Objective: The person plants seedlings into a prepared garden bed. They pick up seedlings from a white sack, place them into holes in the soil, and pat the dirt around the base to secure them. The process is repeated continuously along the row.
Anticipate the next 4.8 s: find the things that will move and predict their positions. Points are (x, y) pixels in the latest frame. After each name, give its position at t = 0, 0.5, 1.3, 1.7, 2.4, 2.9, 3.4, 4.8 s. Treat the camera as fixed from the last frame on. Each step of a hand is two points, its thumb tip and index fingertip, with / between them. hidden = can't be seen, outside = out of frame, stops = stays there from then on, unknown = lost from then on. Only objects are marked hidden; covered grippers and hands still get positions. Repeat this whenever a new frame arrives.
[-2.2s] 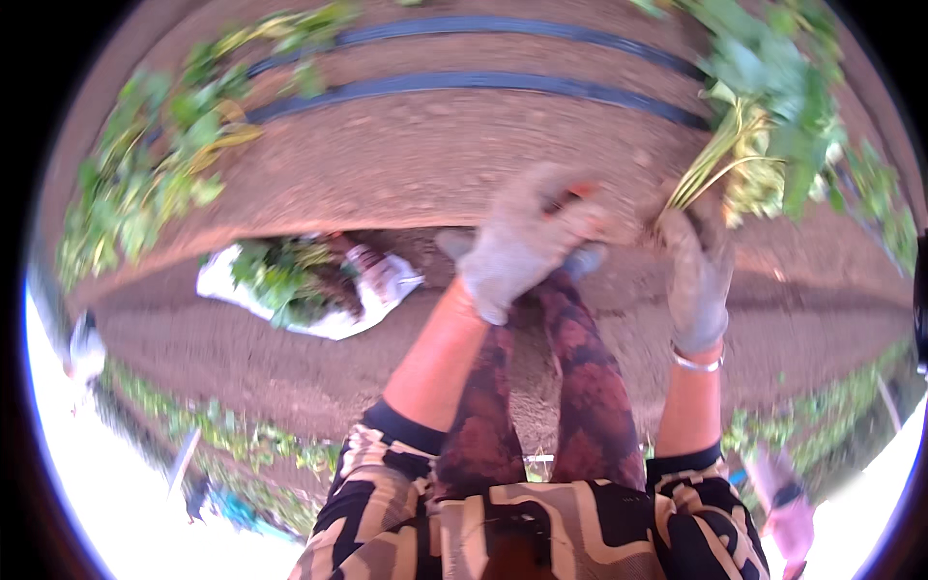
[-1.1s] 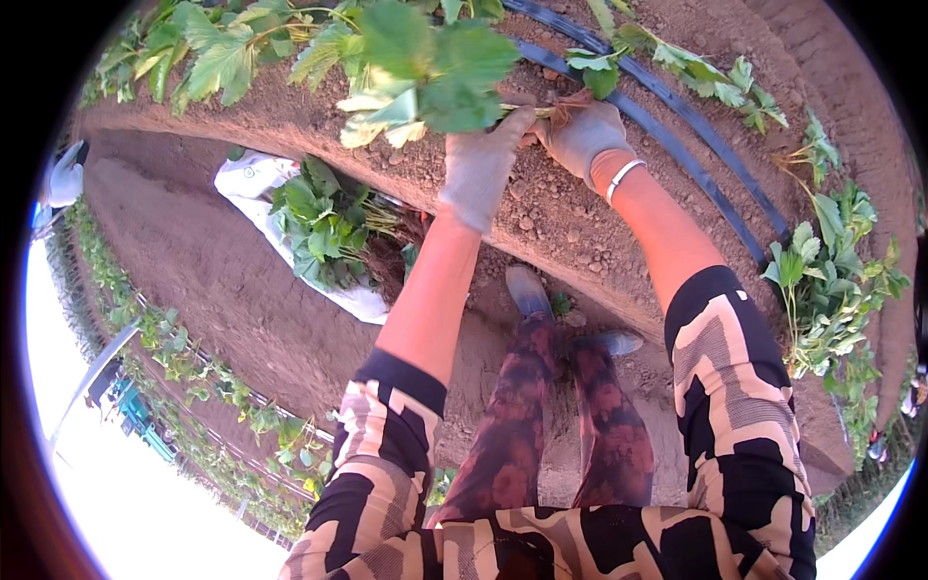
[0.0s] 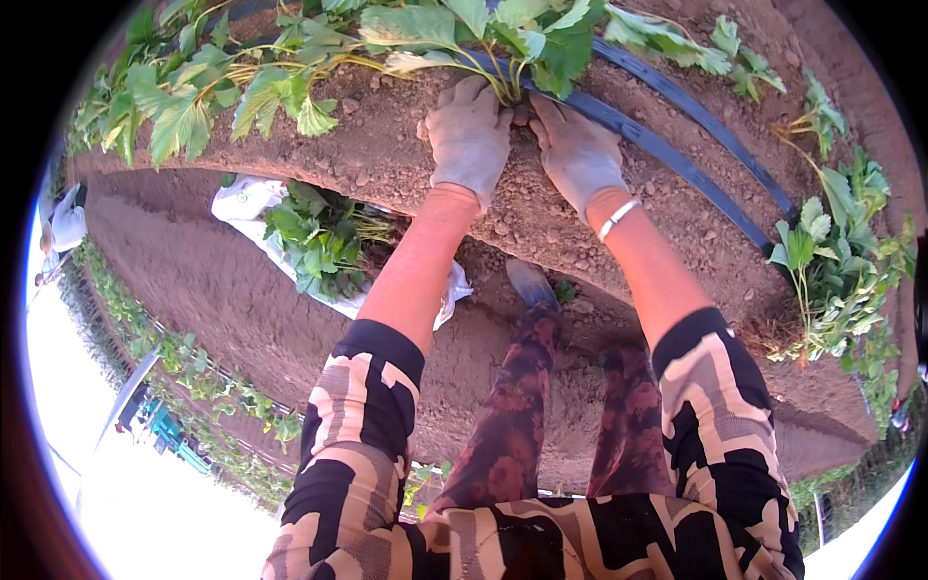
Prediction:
broad-leaved seedling: (496, 51) (455, 32) (455, 32) (455, 32) (455, 32) (455, 32) hidden hidden
green seedling with yellowish stems: hidden (815, 290) (796, 296) (484, 263) (516, 95) (619, 116) (630, 131) (630, 131)
left hand: (504, 114)/(494, 89) (680, 250)/(684, 227) (756, 331)/(747, 317) (564, 217)/(554, 199) (590, 121)/(576, 106) (612, 128)/(590, 111) (649, 234)/(645, 214) (817, 360)/(818, 350)
right hand: (537, 126)/(539, 94) (737, 324)/(746, 305) (745, 348)/(754, 336) (601, 166)/(600, 140) (589, 155)/(602, 132) (624, 148)/(628, 119) (692, 267)/(697, 237) (823, 391)/(820, 382)

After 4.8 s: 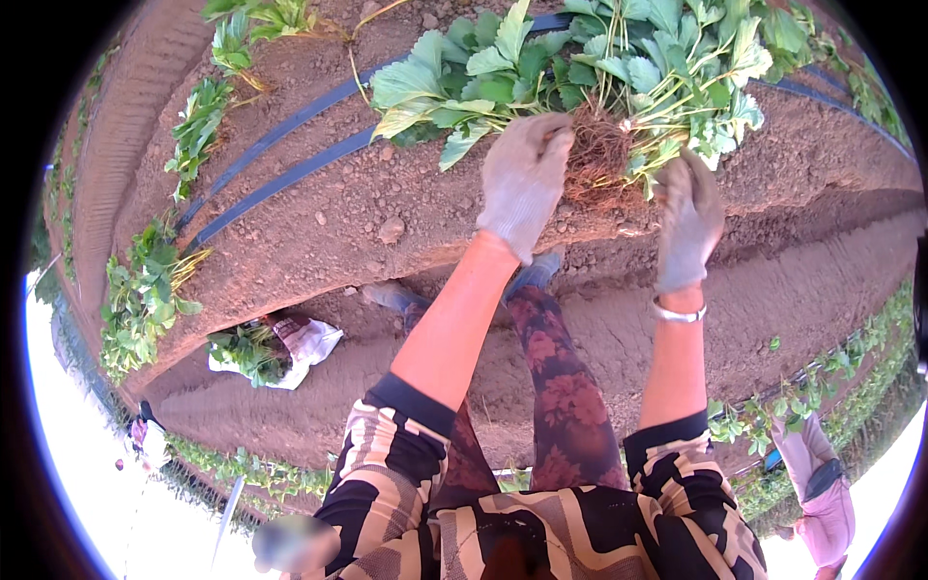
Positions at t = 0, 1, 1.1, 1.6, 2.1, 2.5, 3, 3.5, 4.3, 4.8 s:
long-stemmed seedling: hidden (201, 185) (142, 283) (144, 338) (156, 378) (149, 360) (169, 325) (172, 264) (181, 237) (175, 274)
left hand: (562, 137)/(558, 122) (360, 227)/(379, 200) (304, 237)/(329, 211) (228, 309)/(243, 280) (217, 318)/(217, 311) (225, 287)/(229, 276) (232, 235)/(235, 229) (253, 210)/(255, 213) (268, 214)/(265, 207) (302, 340)/(292, 352)
right hand: (675, 158)/(678, 149) (427, 199)/(420, 133) (334, 242)/(301, 193) (268, 312)/(256, 289) (253, 232)/(251, 213) (264, 220)/(274, 203) (257, 220)/(276, 204) (252, 193)/(254, 169) (277, 207)/(277, 189) (275, 196)/(276, 174)

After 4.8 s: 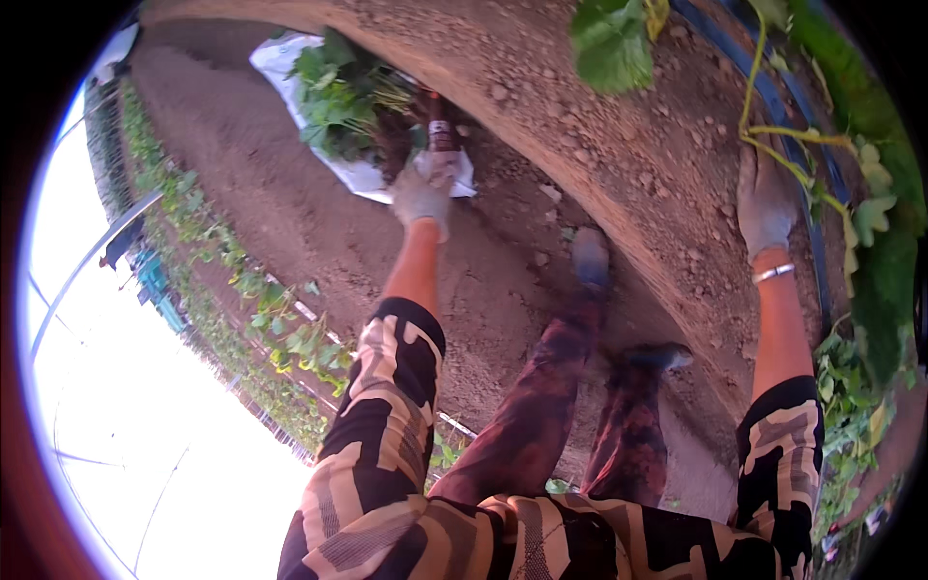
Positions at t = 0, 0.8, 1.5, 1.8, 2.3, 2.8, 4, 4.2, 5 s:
white sack of seedlings: (362, 119) (510, 229) (525, 238) stops
bunch of leafy seedlings: (848, 406) (848, 406) (848, 406) (848, 406) (848, 406) (848, 406) (848, 406) (848, 406) (816, 410)
thin branching seedling: hidden hidden (822, 483) (821, 468) (806, 419) (816, 305) (811, 224) (806, 216) (842, 315)
left hand: (459, 174)/(421, 165) (553, 320)/(537, 308) (781, 429)/(783, 420) (760, 426)/(760, 411) (744, 353)/(749, 337) (772, 258)/(772, 232) (765, 214)/(762, 189) (762, 210)/(758, 177) (810, 401)/(800, 376)
right hand: (748, 151)/(760, 134) (766, 429)/(772, 414) (773, 460)/(776, 441) (770, 438)/(766, 419) (743, 342)/(759, 313) (756, 218)/(763, 202) (772, 223)/(788, 196) (775, 227)/(789, 202) (788, 448)/(787, 432)

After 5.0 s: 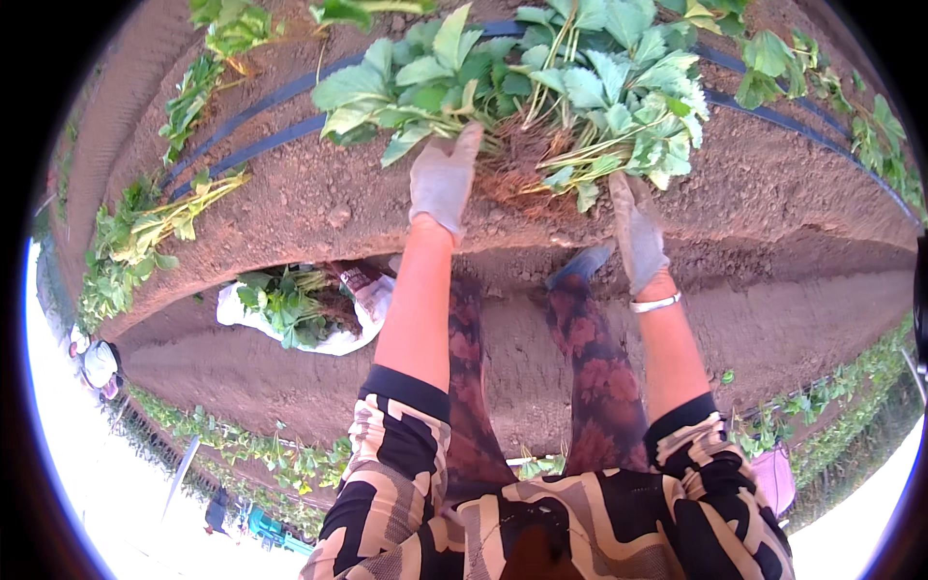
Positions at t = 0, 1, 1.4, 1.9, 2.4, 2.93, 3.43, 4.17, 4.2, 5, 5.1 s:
bunch of leafy seedlings: (544, 109) (766, 124) (777, 103) stops
small seedling with reddish roots: (573, 183) (748, 187) (733, 183) (736, 197) (687, 223) (568, 172) (362, 183) (234, 276) (230, 279) (220, 220) (227, 202)
left hand: (473, 128)/(454, 137) (705, 172)/(686, 148) (647, 207)/(641, 190) (665, 180)/(653, 161) (608, 184)/(604, 163) (525, 198)/(524, 172) (386, 210)/(406, 188) (286, 241)/(291, 232) (278, 240)/(283, 231) (265, 163)/(263, 162) (274, 150)/(272, 149)
right hand: (613, 178)/(614, 170) (790, 190)/(782, 183) (765, 182)/(754, 178) (773, 202)/(780, 176) (719, 203)/(699, 190) (601, 135)/(566, 129) (430, 194)/(417, 202) (325, 200)/(323, 184) (315, 191)/(313, 175) (306, 158)/(325, 136) (309, 160)/(329, 136)

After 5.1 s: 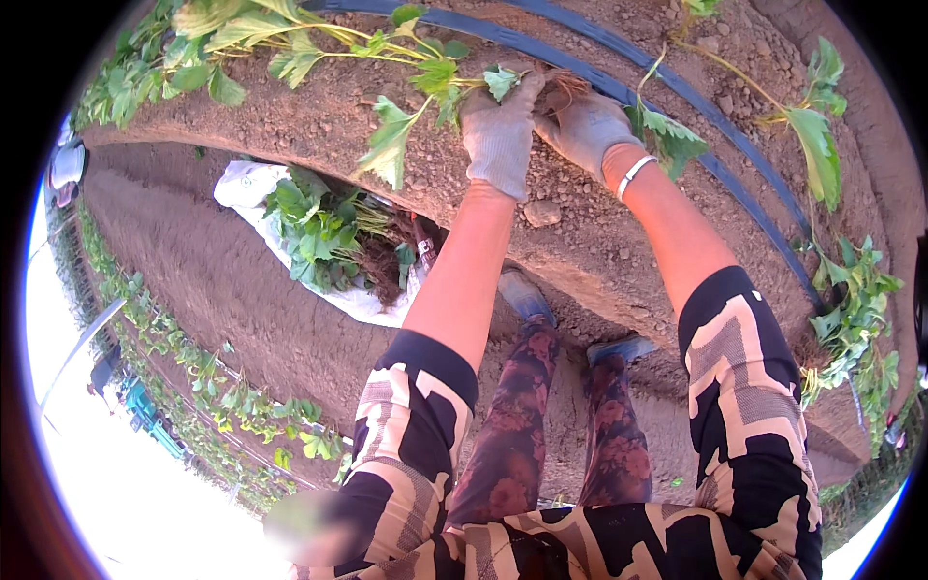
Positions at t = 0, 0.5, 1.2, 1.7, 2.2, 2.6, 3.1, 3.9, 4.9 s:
small seedling with reddish roots: (457, 87) (504, 90) (549, 108) (585, 148) (593, 157) stops
slender pale-stemmed seedling: hidden hidden hidden hidden hidden hidden hidden (820, 368) (804, 338)
large leafy seedling: hidden hidden hidden hidden hidden hidden hidden (821, 348) (812, 316)
left hand: (537, 81)/(524, 73) (549, 102)/(530, 91) (554, 111)/(544, 97) (568, 129)/(559, 91) (548, 120)/(526, 91) (685, 290)/(682, 262) (693, 306)/(702, 272) (776, 363)/(770, 343) (690, 349)/(673, 312)
right hand: (534, 118)/(558, 108) (573, 148)/(571, 123) (598, 89)/(599, 77) (591, 154)/(594, 130) (599, 176)/(601, 149) (765, 360)/(768, 346) (814, 362)/(793, 349) (805, 399)/(806, 379) (797, 357)/(800, 348)

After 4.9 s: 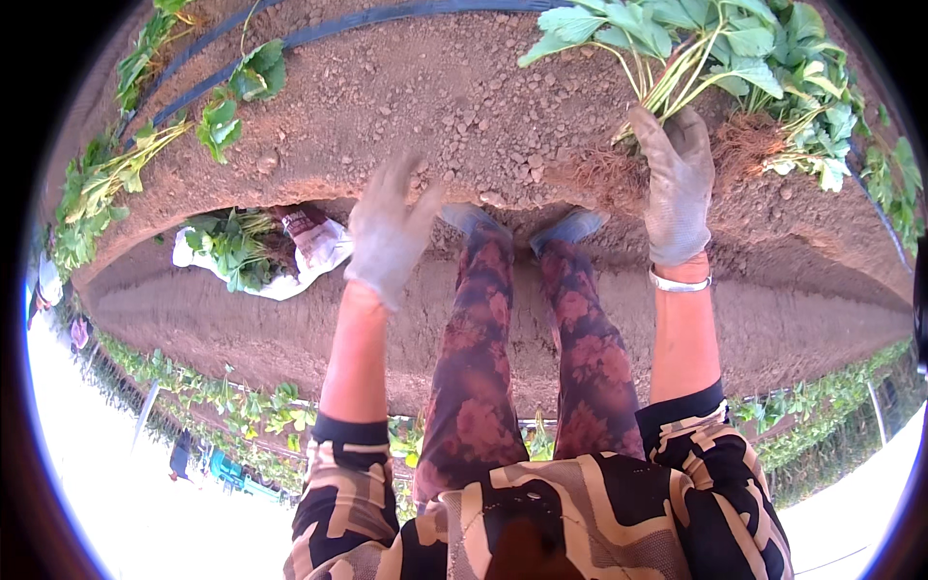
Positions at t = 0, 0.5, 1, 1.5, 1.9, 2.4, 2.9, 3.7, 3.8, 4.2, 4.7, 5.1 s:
slender pale-stemmed seedling: (638, 80) (600, 89) (351, 102) (183, 228) (152, 280) (122, 258) (212, 122) (219, 88) (219, 96) (205, 106) stops
large leafy seedling: (689, 65) (635, 71) (764, 109) (764, 109) (764, 109) (764, 109) (764, 109) (764, 109) (764, 109) (764, 109) (752, 111) (741, 98)
left hand: (442, 190)/(409, 162) (569, 168)/(576, 150) (477, 150)/(486, 114) (372, 176)/(382, 162) (308, 170)/(309, 153) (269, 138)/(275, 122) (317, 78)/(320, 75) (310, 86)/(300, 87) (317, 86)/(302, 83) (406, 108)/(387, 85) (472, 93)/(468, 66) (523, 108)/(517, 88)
right hand: (640, 114)/(654, 101) (612, 143)/(634, 94) (675, 134)/(685, 111) (461, 134)/(461, 108) (328, 89)/(330, 65) (330, 90)/(351, 73) (333, 79)/(352, 70) (342, 76)/(336, 47) (355, 82)/(353, 50) (482, 51)/(489, 27) (679, 94)/(673, 91) (678, 100)/(673, 94)

